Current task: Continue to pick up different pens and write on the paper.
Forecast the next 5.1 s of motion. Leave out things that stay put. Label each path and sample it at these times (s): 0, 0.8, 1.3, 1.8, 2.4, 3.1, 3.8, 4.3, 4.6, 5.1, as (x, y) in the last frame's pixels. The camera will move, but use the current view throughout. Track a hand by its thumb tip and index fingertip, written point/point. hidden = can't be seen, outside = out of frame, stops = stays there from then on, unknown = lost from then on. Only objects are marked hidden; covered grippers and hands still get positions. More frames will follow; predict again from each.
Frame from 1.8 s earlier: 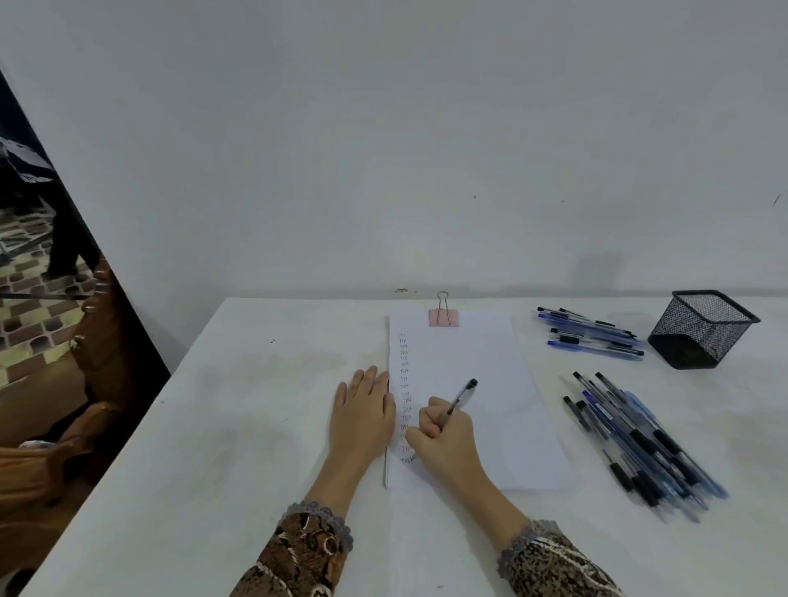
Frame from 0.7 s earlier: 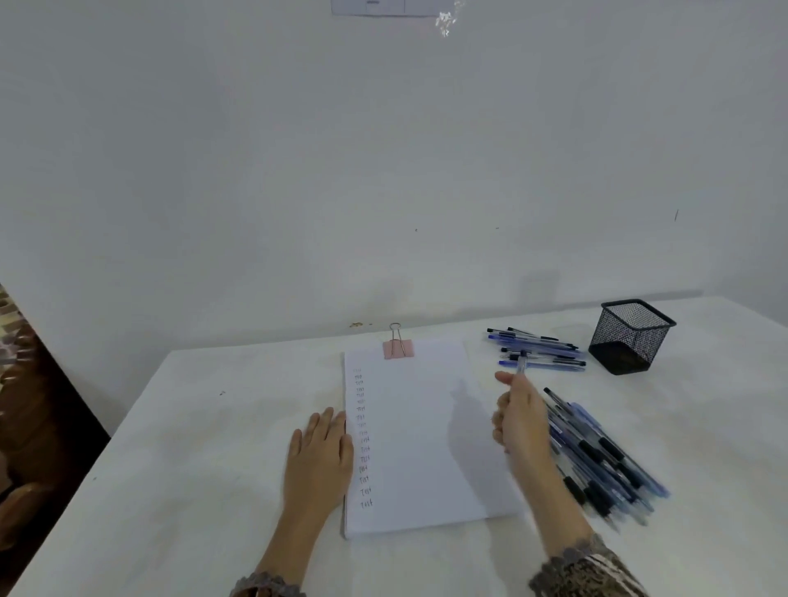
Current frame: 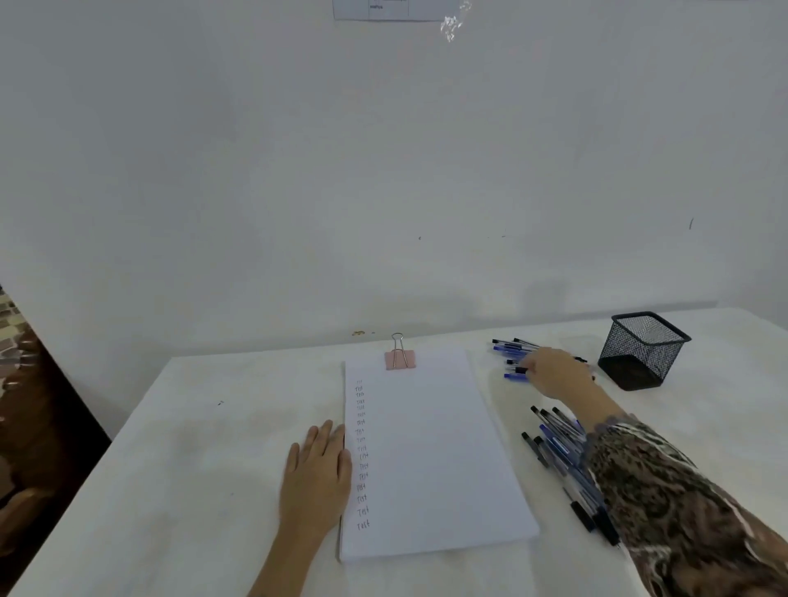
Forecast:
blue ballpoint pen: (518, 378) (492, 362) (396, 459) (419, 486) (402, 489) (405, 486) (442, 466) (500, 437) (582, 403) hidden
right hand: (537, 369)/(530, 382) (503, 308)/(492, 310) (417, 426)/(385, 450) (377, 496)/(398, 501) (371, 513)/(391, 515) (376, 509)/(397, 518) (424, 425)/(421, 469) (508, 414)/(487, 414) (588, 414)/(584, 410) (543, 358)/(532, 360)

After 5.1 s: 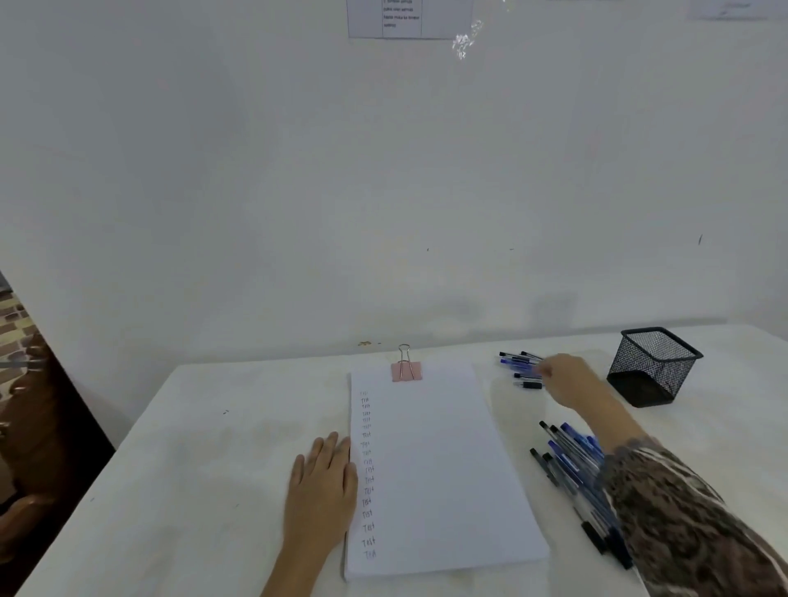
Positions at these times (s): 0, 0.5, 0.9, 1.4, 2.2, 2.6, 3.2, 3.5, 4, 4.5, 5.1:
clear pen with black grip: (534, 385) (526, 349) (519, 322) (462, 410) (439, 352) (424, 336) (421, 345) (404, 356) stops
left hand: (347, 466)/(343, 426) (346, 462)/(343, 425) (344, 468)/(344, 424) (346, 455)/(343, 426) (348, 450)/(342, 421) (344, 453)/(341, 411) (354, 461)/(353, 453) (353, 461)/(353, 451) (353, 458)/(351, 446) (351, 458)/(350, 446) (355, 463)/(354, 454)
right hand: (552, 373)/(540, 374) (514, 364)/(518, 360) (503, 365)/(508, 357) (498, 381)/(469, 401) (448, 330)/(418, 341) (397, 350)/(411, 345) (394, 370)/(416, 361) (385, 381)/(400, 376) stops

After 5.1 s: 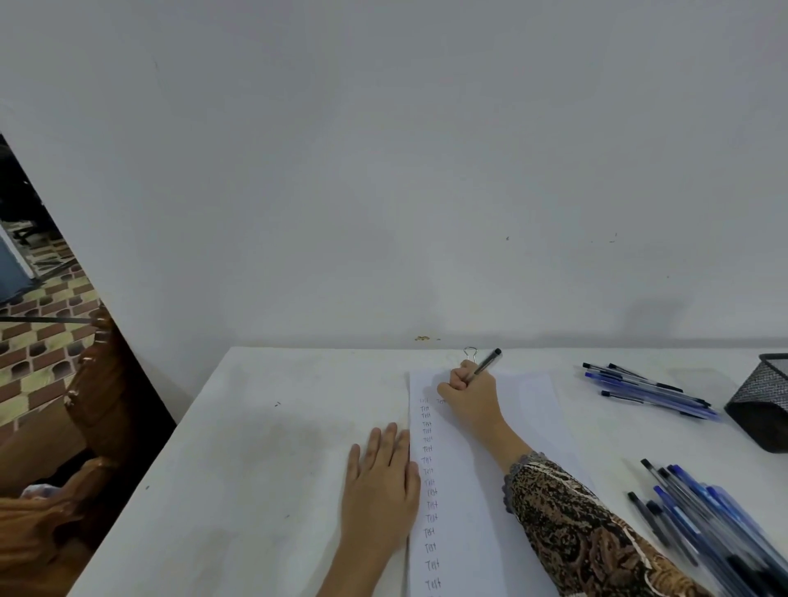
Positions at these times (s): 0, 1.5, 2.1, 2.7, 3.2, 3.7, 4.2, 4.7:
clear pen with black grip: (474, 373) (701, 492) hidden hidden hidden hidden hidden hidden
translucent pen with blue end: hidden hidden hidden hidden (611, 359) (508, 374) (485, 374) (476, 380)
left hand: (413, 479)/(411, 466) (408, 458)/(402, 421) (407, 456)/(400, 419) (410, 473)/(402, 420) (408, 457)/(400, 422) (410, 455)/(401, 418) (415, 485)/(415, 478) (413, 479)/(413, 468)
right hand: (449, 389)/(466, 384) (712, 504)/(698, 496) (631, 380)/(623, 371) (625, 376)/(621, 373) (635, 308)/(612, 345) (540, 376)/(497, 358) (454, 381)/(467, 379) (448, 396)/(469, 387)

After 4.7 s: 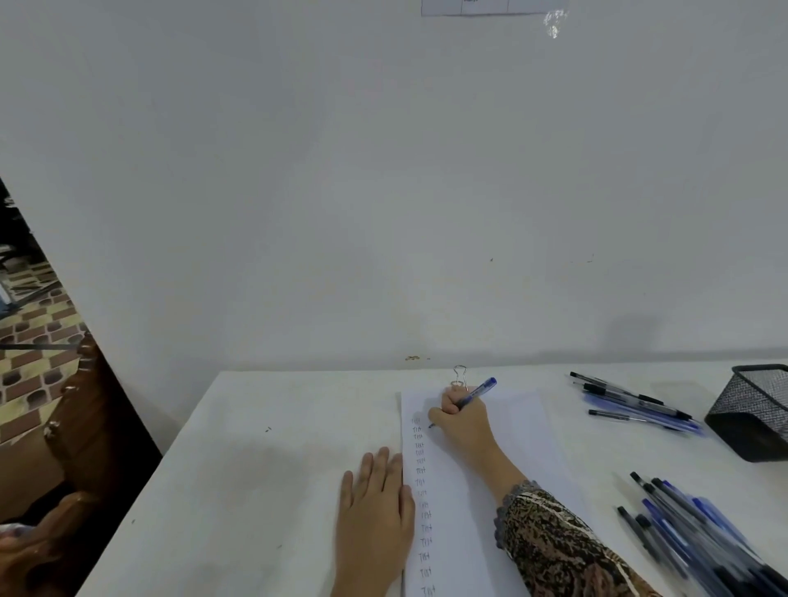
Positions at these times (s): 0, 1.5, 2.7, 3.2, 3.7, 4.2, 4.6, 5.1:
translucent pen with blue end: (467, 399) (491, 398) (678, 521) hidden hidden hidden hidden hidden
clear pen with black grip: (632, 418) (632, 418) (632, 418) (632, 418) (577, 419) (530, 419) (497, 420) (475, 395)
left hand: (407, 502)/(406, 490) (409, 508)/(410, 498) (403, 481)/(396, 443) (403, 497)/(394, 442) (403, 479)/(394, 443) (402, 479)/(395, 444) (401, 479)/(393, 441) (405, 493)/(405, 462)
right hand: (439, 416)/(460, 406) (461, 389)/(478, 409) (682, 536)/(678, 510) (627, 404)/(610, 406) (595, 404)/(582, 395) (584, 352)/(567, 371) (536, 368)/(505, 362) (438, 398)/(452, 393)

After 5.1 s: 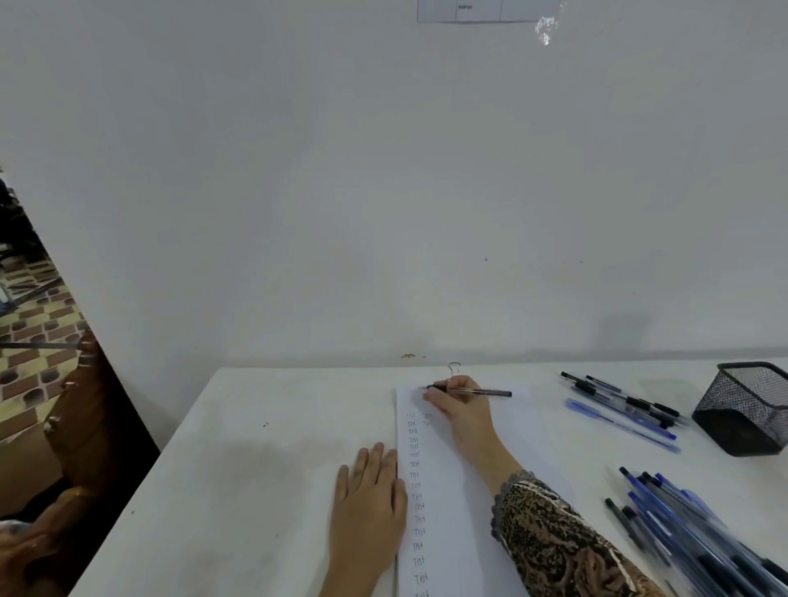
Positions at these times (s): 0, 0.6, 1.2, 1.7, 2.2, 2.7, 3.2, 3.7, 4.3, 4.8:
clear pen with black grip: (468, 390) (457, 394) (466, 395) (462, 394) (478, 398) (517, 451) (602, 442) hidden hidden hidden
light blue pen with cap: (622, 425) (622, 425) (622, 425) (622, 425) (622, 425) (622, 425) (622, 425) (622, 425) (584, 409) (493, 450)
left hand: (399, 484)/(400, 455) (395, 480)/(393, 440) stops
right hand: (432, 394)/(446, 389) (430, 412)/(448, 400) (436, 406)/(454, 406) (436, 408)/(452, 404) (442, 403)/(464, 411) (514, 428)/(505, 425) (612, 455)/(597, 445) (672, 531)/(672, 519) (589, 402)/(593, 407) (462, 438)/(443, 431)

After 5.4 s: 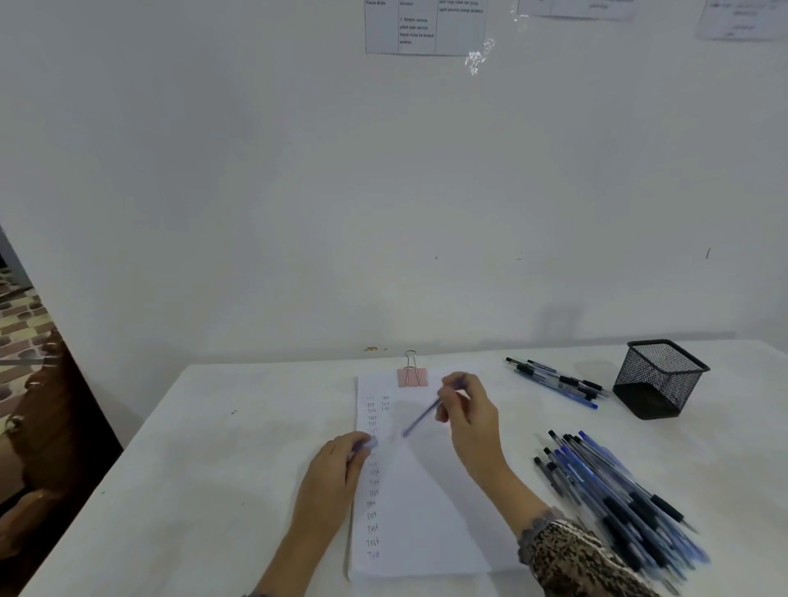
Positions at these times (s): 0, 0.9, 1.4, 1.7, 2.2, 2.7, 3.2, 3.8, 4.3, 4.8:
light blue pen with cap: (432, 407) (407, 440) (445, 377) (429, 368) (406, 379) (408, 378) (411, 379) (422, 379) (419, 450) (455, 420)
left hand: (365, 445)/(371, 435) (370, 452)/(379, 441) (351, 448)/(346, 414) (350, 453)/(347, 415) (353, 450)/(347, 416) (352, 450)/(348, 414) (351, 450)/(348, 412) (355, 444)/(351, 410) (380, 448)/(384, 458) (385, 456)/(382, 447)
right hand: (443, 386)/(441, 392) (428, 432)/(427, 431) (405, 382)/(410, 378) (399, 383)/(412, 377) (386, 400)/(400, 396) (388, 399)/(401, 398) (391, 398)/(404, 396) (416, 363)/(412, 388) (393, 448)/(403, 464) (463, 384)/(448, 401)

